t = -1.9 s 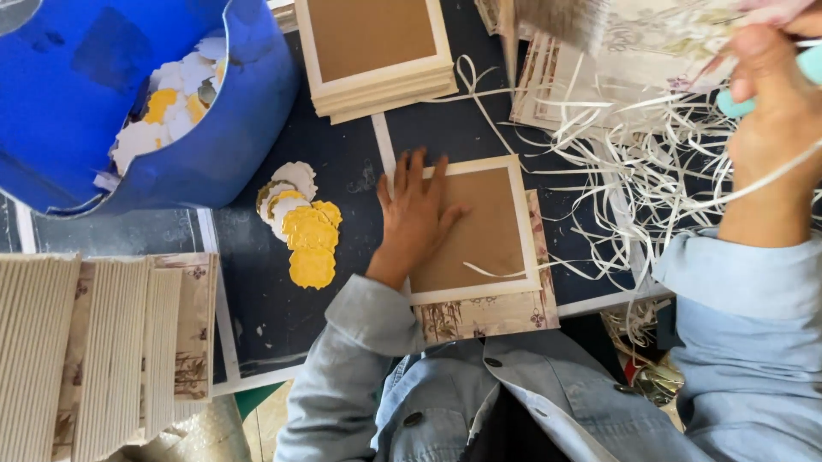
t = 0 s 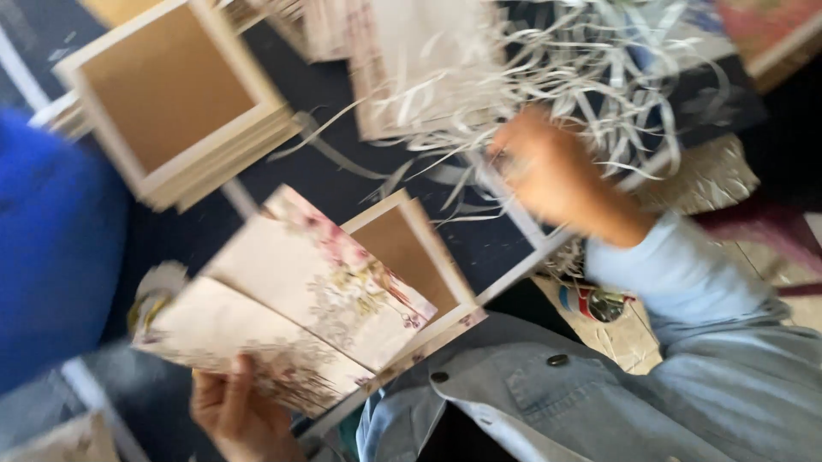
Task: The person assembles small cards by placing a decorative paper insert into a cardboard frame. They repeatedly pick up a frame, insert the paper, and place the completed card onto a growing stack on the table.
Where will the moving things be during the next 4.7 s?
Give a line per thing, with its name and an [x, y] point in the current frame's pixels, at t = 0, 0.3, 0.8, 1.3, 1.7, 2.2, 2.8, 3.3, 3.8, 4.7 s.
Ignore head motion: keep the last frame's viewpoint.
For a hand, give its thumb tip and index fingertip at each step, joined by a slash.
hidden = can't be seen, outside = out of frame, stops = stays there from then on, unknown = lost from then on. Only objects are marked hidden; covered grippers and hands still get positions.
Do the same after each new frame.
floral gatefold card: [289, 305] [353, 295] [319, 301] [286, 307] [391, 286] [390, 282] [384, 284] [385, 286] [407, 317] [407, 317]
brown board with white border: [164, 90] [164, 90] [164, 90] [164, 90] [164, 90] [164, 90] [164, 90] [164, 90] [156, 77] [346, 271]
mint green utility knife: [503, 160] [443, 237] [450, 213] [463, 165] [480, 237] [441, 231] [435, 230] [432, 232] outside hidden
left hand: [243, 364]/[222, 342] [301, 331]/[286, 308] unknown
right hand: [505, 172]/[489, 151] [453, 244]/[431, 238] unknown

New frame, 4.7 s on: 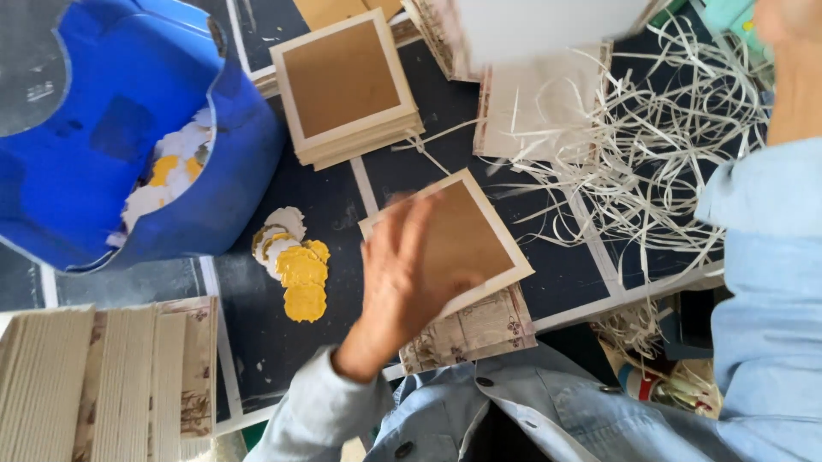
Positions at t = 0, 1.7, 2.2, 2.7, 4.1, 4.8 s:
floral gatefold card: hidden [190, 193] [453, 129] [597, 128] [477, 307] [468, 316]
brown board with white border: [447, 246] [436, 263] [436, 263] [436, 263] hidden hidden
mint green utility knife: hidden hidden [512, 244] [725, 168] [525, 265] [524, 262]
left hand: [476, 293]/[434, 201] [168, 307]/[103, 284] [518, 295]/[449, 181] [469, 256]/[433, 199] [387, 288]/[376, 265] [391, 290]/[377, 268]

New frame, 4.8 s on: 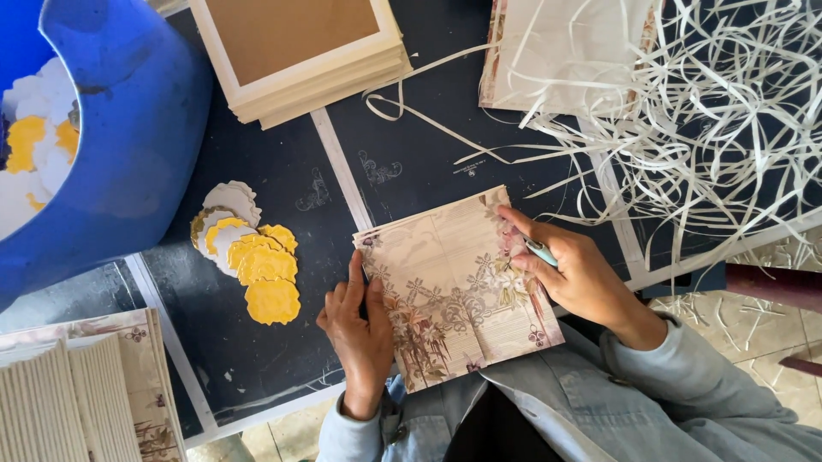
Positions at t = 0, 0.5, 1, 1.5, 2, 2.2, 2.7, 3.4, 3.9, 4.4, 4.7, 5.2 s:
floral gatefold card: [460, 289] [456, 307] [456, 307] [456, 307] [456, 307] [456, 307] [456, 307] [456, 307] [456, 307] hidden hidden hidden
floral gatefold card: [568, 54] [568, 54] [566, 10] outside [455, 239] [501, 232] [485, 272] [38, 227] [473, 181] [637, 146] [500, 290] [479, 310]
brown board with white border: [293, 32] [293, 32] [318, 9] [470, 285] outside outside outside outside outside outside outside hidden
mint green utility knife: [541, 253] [583, 212] outside outside [669, 241] [624, 305] [762, 115] outside [552, 270] outside [690, 243] [578, 268]
left hand: [375, 284]/[356, 255] [369, 261]/[355, 244] [299, 88]/[311, 87] [438, 354]/[437, 303] [436, 279]/[363, 254] [457, 294]/[398, 249] [429, 332]/[396, 288] outside outside/[474, 264] [466, 298]/[422, 237] [376, 332]/[369, 313] [400, 300]/[373, 275]
right hand: [514, 261]/[505, 207] [558, 209]/[550, 189] outside outside [563, 250]/[697, 186] [532, 290]/[550, 313] [578, 279]/[560, 266] outside [554, 223]/[534, 232] [766, 143]/[795, 142] [605, 240]/[618, 228] [543, 273]/[542, 221]

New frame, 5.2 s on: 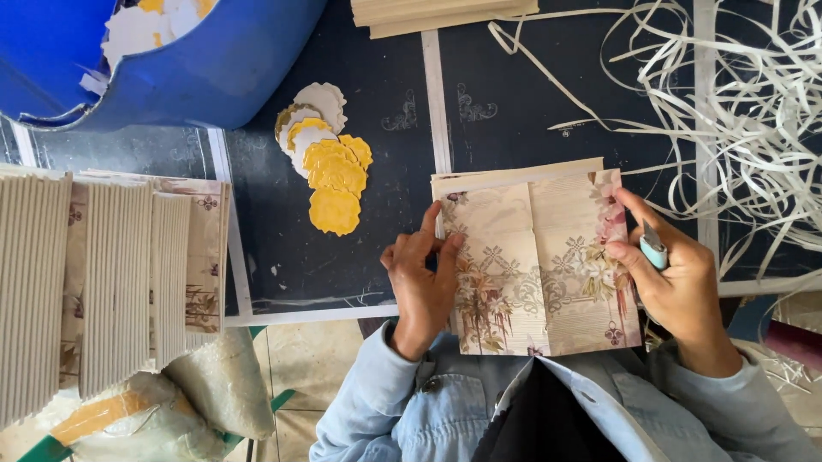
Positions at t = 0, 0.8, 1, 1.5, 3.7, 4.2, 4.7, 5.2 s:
floral gatefold card: [539, 263] [553, 238] [568, 236] [595, 254] [735, 302] stops
brown board with white border: outside outside outside outside outside outside outside [568, 276]
mint green utility knife: [652, 248] [633, 234] [632, 231] [612, 232] [592, 226] [590, 225] [591, 227] outside
left hand: [459, 238]/[438, 207] [450, 228]/[432, 199] [448, 227]/[433, 199] [454, 224]/[439, 198] [413, 44]/[408, 3] [399, 11]/outside [388, 26]/[395, 25] [534, 321]/[513, 328]
right hand: [612, 246]/[627, 193] [595, 233]/[600, 190] [597, 232]/[603, 187] [590, 237]/[596, 182] [575, 239]/[595, 187] [572, 237]/[591, 185] [575, 237]/[592, 185] [774, 141]/[770, 139]

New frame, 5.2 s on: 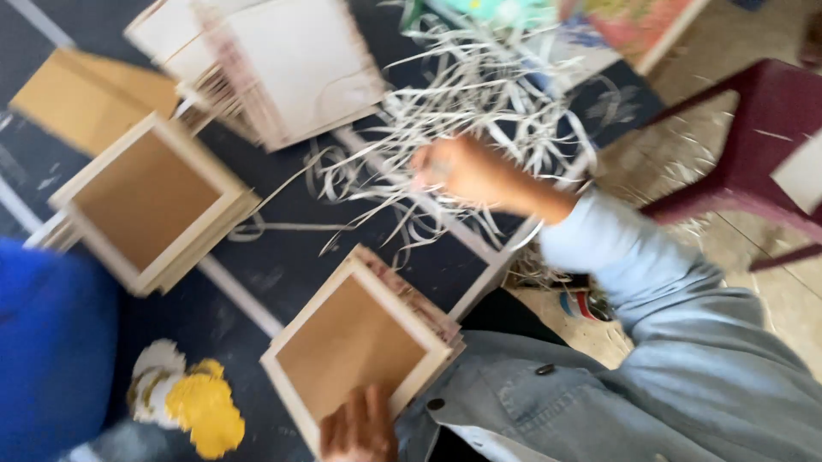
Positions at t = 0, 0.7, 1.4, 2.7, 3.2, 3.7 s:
floral gatefold card: [295, 64] [302, 47] [260, 329] hidden hidden [106, 389]
brown board with white border: [352, 353] [360, 336] [363, 353] stops
mint green utility knife: [438, 167] [370, 8] [338, 177] [389, 233] [501, 45] [418, 174]
white tape backing strip: hidden hidden hidden [330, 286] [483, 87] hidden
left hand: [370, 396]/[379, 408] [426, 375]/[402, 384] [268, 386]/[268, 402] unknown
right hand: [415, 180]/[414, 181] [351, 28]/[360, 15] [320, 225]/[324, 209] [411, 242]/[342, 242] [505, 73]/[493, 60] [414, 179]/[389, 140]

